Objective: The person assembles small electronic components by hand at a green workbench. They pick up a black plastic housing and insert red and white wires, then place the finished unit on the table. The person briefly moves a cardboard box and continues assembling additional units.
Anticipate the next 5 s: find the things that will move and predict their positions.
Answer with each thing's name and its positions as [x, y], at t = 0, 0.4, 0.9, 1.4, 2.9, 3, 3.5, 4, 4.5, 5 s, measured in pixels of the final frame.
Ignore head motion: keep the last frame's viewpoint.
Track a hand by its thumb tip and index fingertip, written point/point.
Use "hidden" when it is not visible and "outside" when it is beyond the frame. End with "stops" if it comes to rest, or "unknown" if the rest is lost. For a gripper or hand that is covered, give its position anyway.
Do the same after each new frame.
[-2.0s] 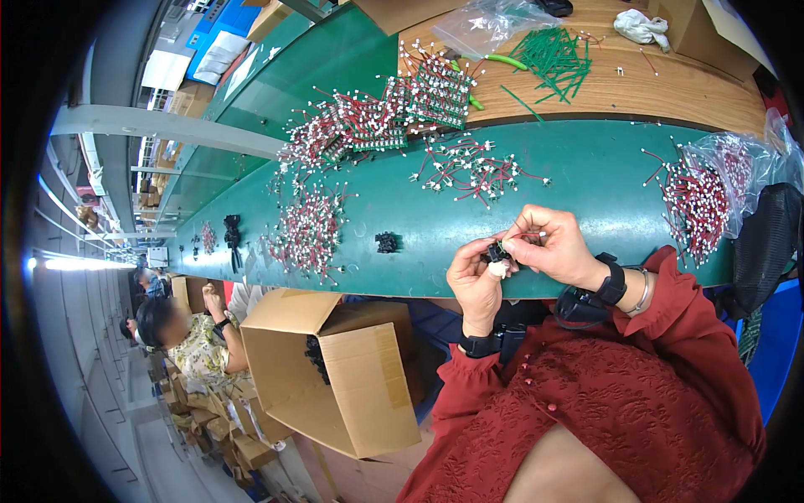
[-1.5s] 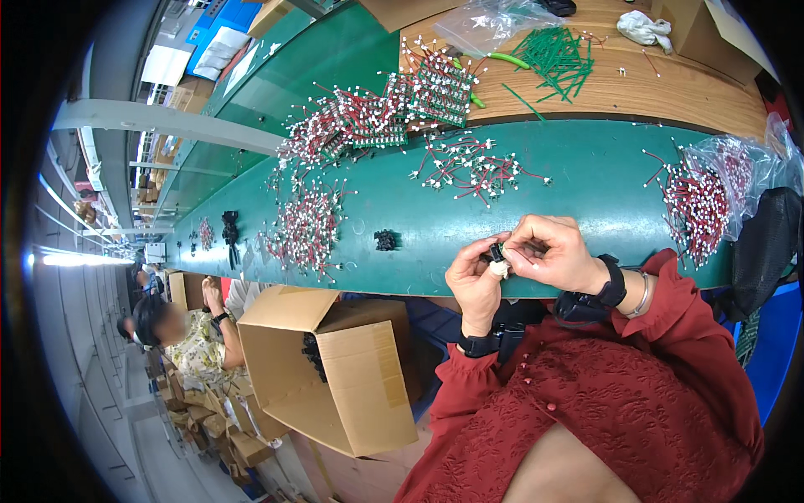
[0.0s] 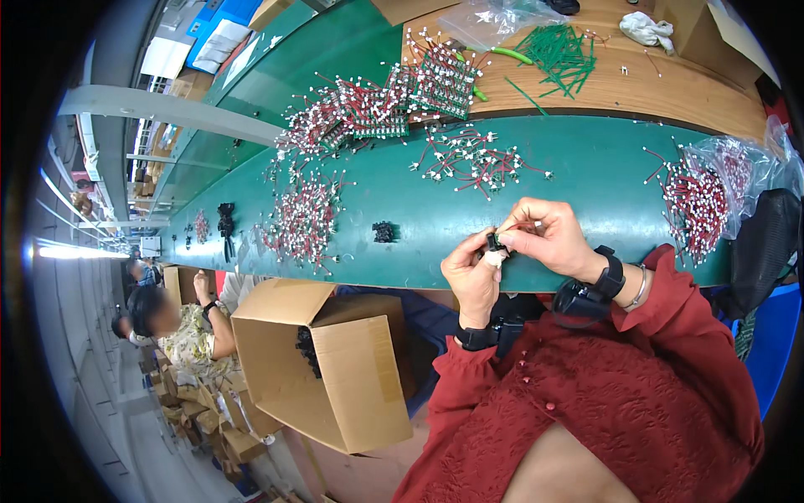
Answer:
black plastic housing: [494, 241] [494, 242] [494, 233] [499, 226] [505, 228] [505, 228] [506, 229] [505, 231] [499, 235] [502, 241]
metal tweezers: [531, 228] [530, 231] [528, 224] [545, 98] [556, 142] [557, 143] [555, 159] [555, 177] hidden hidden
small circuit board with red wire: [502, 240] [503, 240] [503, 229] [523, 122] hidden hidden hidden hidden hidden hidden
small circuit board with red wire: [546, 175] [546, 175] [546, 175] [546, 175] [548, 172] [548, 171] [549, 182] [530, 203] [531, 204] [517, 225]
left hand: [500, 253]/[485, 229] [500, 254]/[484, 231] [499, 244]/[487, 222] [506, 236]/[495, 214] [507, 239]/[500, 216] [506, 239]/[499, 216] [508, 238]/[499, 216] [505, 241]/[498, 217] [500, 245]/[491, 221] [503, 254]/[491, 227]
right hand: [505, 238]/[507, 236] [507, 240]/[511, 238] [509, 232]/[513, 232] [530, 115]/[537, 124] [553, 164]/[553, 153] [554, 163]/[554, 153] [548, 176]/[548, 165] [538, 191]/[533, 191] [536, 200]/[538, 201] [522, 216]/[530, 224]

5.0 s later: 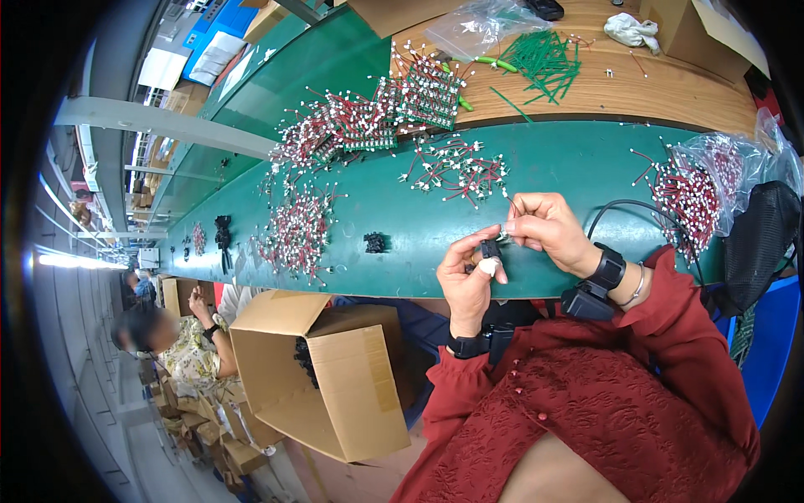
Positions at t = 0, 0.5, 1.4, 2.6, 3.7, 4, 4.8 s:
black plastic housing: [490, 249] [506, 245] [494, 245] [497, 238] [502, 242] stops
metal tweezers: hidden hidden [536, 225] [524, 234] [516, 231] [513, 237] [514, 239]
left hand: [491, 261]/[479, 235] [505, 258]/[497, 235] [497, 255]/[483, 232] [500, 248]/[488, 224] [495, 248]/[494, 231] [498, 248]/[496, 233] [499, 252]/[498, 237]
right hand: [508, 223]/[516, 231] [503, 220]/[514, 226] [509, 240]/[505, 233] [512, 240]/[514, 233] [527, 236]/[517, 223] [532, 241]/[518, 229] [536, 236]/[520, 227]

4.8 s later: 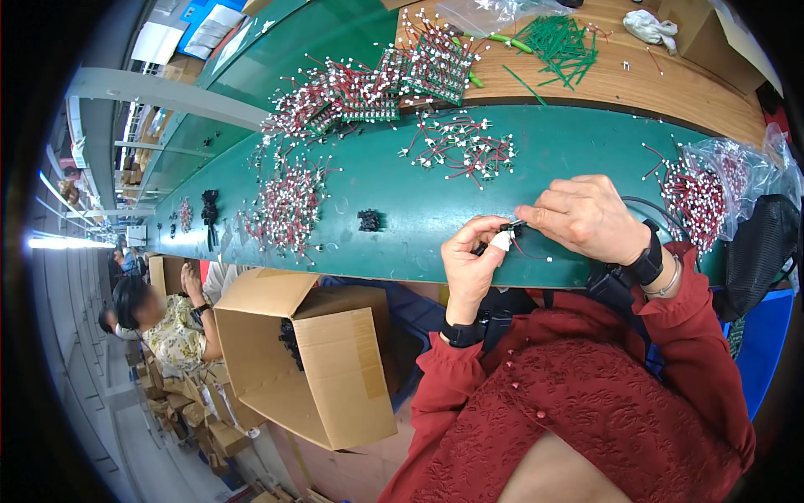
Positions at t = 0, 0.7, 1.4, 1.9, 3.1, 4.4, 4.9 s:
black plastic housing: [511, 230] [512, 235] [504, 211] [505, 220] [451, 202] stops
black plastic housing: hidden hidden hidden hidden hidden [514, 215] [496, 215]
metal tweezers: [521, 224] [523, 229] [520, 219] [517, 222] [521, 214] [535, 189] [524, 208]
small circuit board with red wire: [513, 233] [514, 236] [506, 214] [506, 222] [451, 199] stops
left hand: [502, 237]/[502, 221] [504, 242]/[506, 227] [489, 217]/[489, 200] [492, 225]/[492, 206] [420, 209]/[406, 194] [512, 229]/[505, 199] [494, 225]/[488, 201]
right hand: [544, 222]/[528, 212] [534, 234]/[524, 224] [529, 226]/[527, 214] [529, 225]/[534, 222] [528, 220]/[530, 209] [524, 205]/[516, 210] [524, 218]/[520, 203]

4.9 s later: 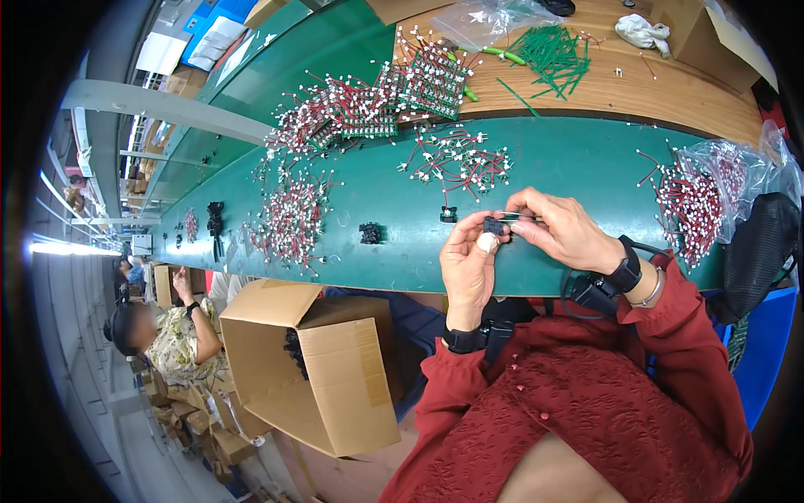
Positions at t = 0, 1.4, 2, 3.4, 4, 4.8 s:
black plastic housing: [492, 226] [507, 232] [507, 228] [509, 227] [496, 220] [498, 222]
metal tweezers: [519, 219] [525, 221] [529, 218] [527, 218] [514, 166] [520, 174]
left hand: [491, 236]/[484, 212] [507, 243]/[499, 218] [506, 240]/[499, 216] [505, 236]/[500, 213] [498, 229]/[488, 210] [500, 230]/[491, 208]
right hand: [520, 229]/[515, 214] [530, 225]/[524, 220] [527, 223]/[520, 225] [527, 222]/[519, 222] [514, 176]/[515, 164] [515, 184]/[517, 174]

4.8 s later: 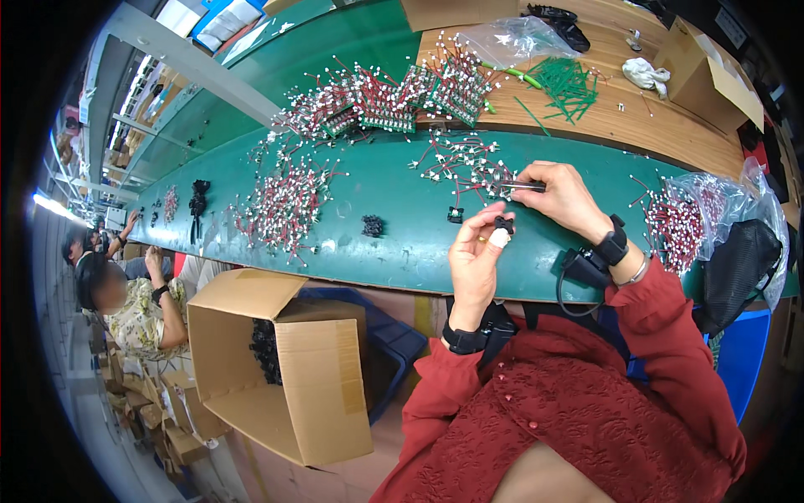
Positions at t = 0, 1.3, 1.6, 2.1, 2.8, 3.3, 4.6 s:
black plastic housing: [504, 226] [517, 241] [505, 240] [500, 232] [508, 233] [510, 236] [505, 229]
metal tweezers: [525, 186] [529, 193] [533, 206] [545, 199] [542, 225] [539, 227] hidden
small circuit board with red wire: [506, 194] [521, 207] [514, 214] [522, 209] [514, 225] [511, 228] [510, 230]
left hand: [505, 234]/[498, 213] [515, 250]/[515, 227] [496, 245]/[501, 224] [499, 246]/[490, 219] [510, 251]/[495, 223] [512, 252]/[498, 228] [499, 236]/[495, 220]
right hand: [520, 194]/[522, 186] [524, 200]/[518, 205] [522, 216]/[516, 207] [529, 210]/[533, 208] [524, 233]/[528, 227] [523, 233]/[528, 229] [550, 212]/[538, 207]

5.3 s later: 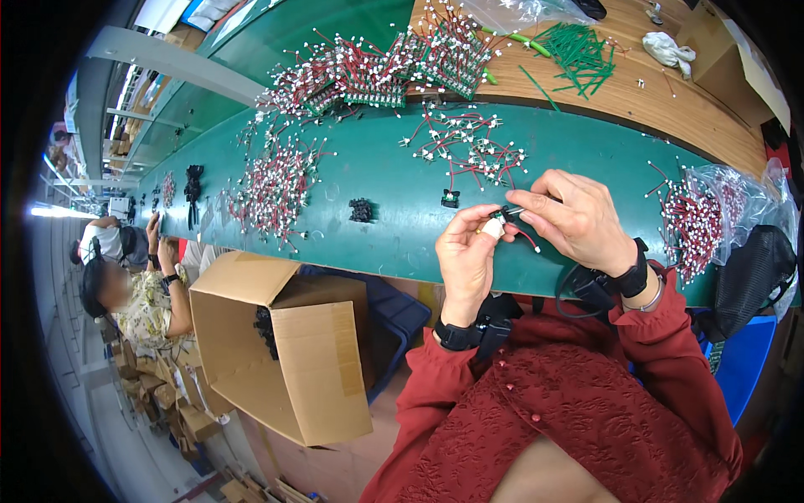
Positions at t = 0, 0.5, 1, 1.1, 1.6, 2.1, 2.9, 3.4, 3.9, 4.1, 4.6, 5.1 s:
black plastic housing: [502, 218] [508, 216] [507, 217] [507, 215] [425, 208] [438, 212] stops
black plastic housing: hidden hidden hidden hidden hidden hidden [466, 219] [494, 226] [501, 237] [496, 216] [490, 218] [493, 212]
metal tweezers: [519, 209] [518, 212] [523, 210] [524, 209] [530, 207] [535, 200] [545, 188] [532, 176] [533, 180] [539, 181] [548, 176] [552, 182]
small circuit board with red wire: [505, 219] [509, 217] [508, 218] [509, 216] [430, 208] [440, 214] stops
left hand: [496, 225]/[494, 208] [505, 228]/[501, 206] [503, 222]/[499, 204] [504, 217]/[500, 204] [418, 212]/[416, 195] [377, 204]/[350, 189] [465, 230]/[453, 194] [484, 229]/[497, 207] [504, 200]/[518, 205] [500, 183]/[507, 166] [494, 180]/[501, 171] [485, 179]/[488, 182]
right hand: [532, 218]/[522, 201] [534, 222]/[527, 207] [527, 220]/[524, 212] [527, 215]/[522, 207] [527, 211]/[524, 203] [527, 204]/[526, 196] [525, 192]/[522, 181] [523, 186]/[524, 173] [529, 191]/[527, 187] [525, 190]/[526, 193] [543, 187]/[541, 196] [535, 194]/[531, 194]

